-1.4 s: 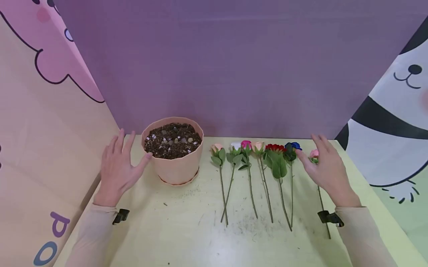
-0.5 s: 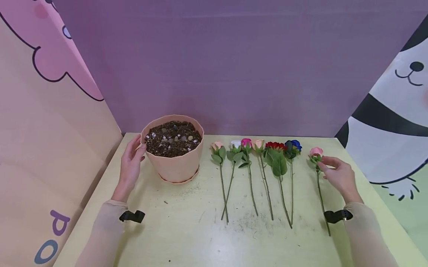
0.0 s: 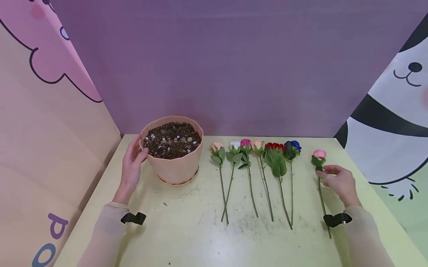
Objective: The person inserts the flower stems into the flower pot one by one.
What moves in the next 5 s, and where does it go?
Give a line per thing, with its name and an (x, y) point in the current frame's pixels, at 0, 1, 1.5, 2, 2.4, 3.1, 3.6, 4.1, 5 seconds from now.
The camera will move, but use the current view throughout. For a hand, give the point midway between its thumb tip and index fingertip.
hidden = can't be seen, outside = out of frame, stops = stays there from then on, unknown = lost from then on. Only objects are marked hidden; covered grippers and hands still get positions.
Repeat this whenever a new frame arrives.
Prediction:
light pink rose: (319, 182) (317, 180) (317, 172) (320, 155) (320, 145) (316, 127) (310, 109) (299, 99) hidden
right hand: (324, 168) (321, 174) (318, 166) (322, 154) (321, 146) (317, 129) (307, 117) (297, 104) unknown

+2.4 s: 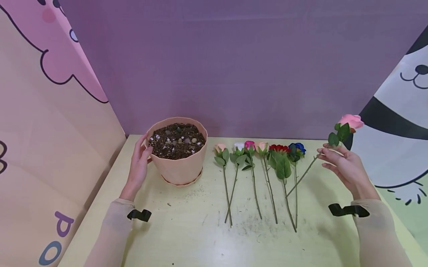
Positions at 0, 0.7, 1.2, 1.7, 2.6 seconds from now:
light pink rose: (326, 148) (322, 129) (315, 111) (305, 101) hidden
right hand: (326, 148) (322, 132) (312, 118) (302, 106) unknown

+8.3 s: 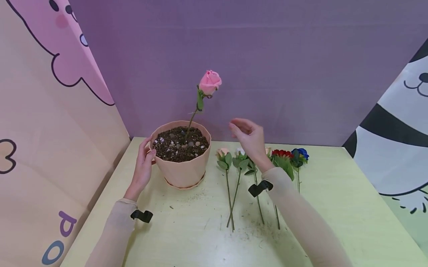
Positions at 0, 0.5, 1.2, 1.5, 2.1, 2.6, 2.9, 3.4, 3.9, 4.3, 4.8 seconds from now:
blue rose: (298, 181) (298, 181) (298, 181) (298, 181) (298, 181) (298, 181) (300, 178) (307, 162) (308, 145) (305, 132) (292, 109)
right hand: (238, 124) (263, 128) (299, 146) (304, 159) (304, 177) (302, 178) (304, 176) (310, 162) (311, 147) (305, 135) (288, 121)

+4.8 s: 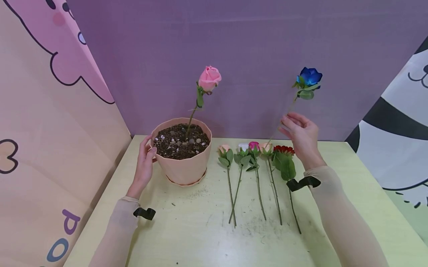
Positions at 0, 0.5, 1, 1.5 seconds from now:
blue rose: (293, 104) (281, 82) (263, 64) hidden
right hand: (290, 116) (274, 100) (256, 86) unknown

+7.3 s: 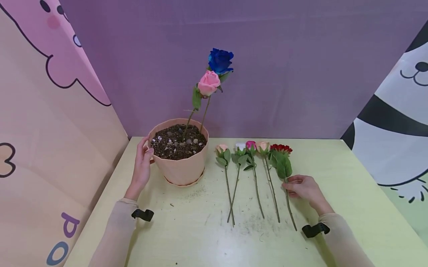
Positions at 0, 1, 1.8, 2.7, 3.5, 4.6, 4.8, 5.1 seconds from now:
red flower with broad leaves: (285, 177) (293, 162) (306, 142) (322, 121) (207, 87) (162, 101) (163, 104) (169, 103)
right hand: (290, 181) (295, 168) (298, 150) (295, 122) (204, 112) (177, 129) (179, 132) (182, 134)

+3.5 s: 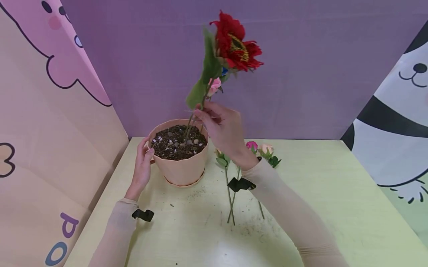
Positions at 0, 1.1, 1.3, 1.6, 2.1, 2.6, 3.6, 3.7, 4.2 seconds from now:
red flower with broad leaves: (208, 88) (163, 102) (163, 104) (170, 103) (173, 101) (165, 99) stops
right hand: (205, 113) (178, 130) (180, 133) (182, 135) (183, 137) (181, 137) (208, 134) (217, 135) (265, 144)

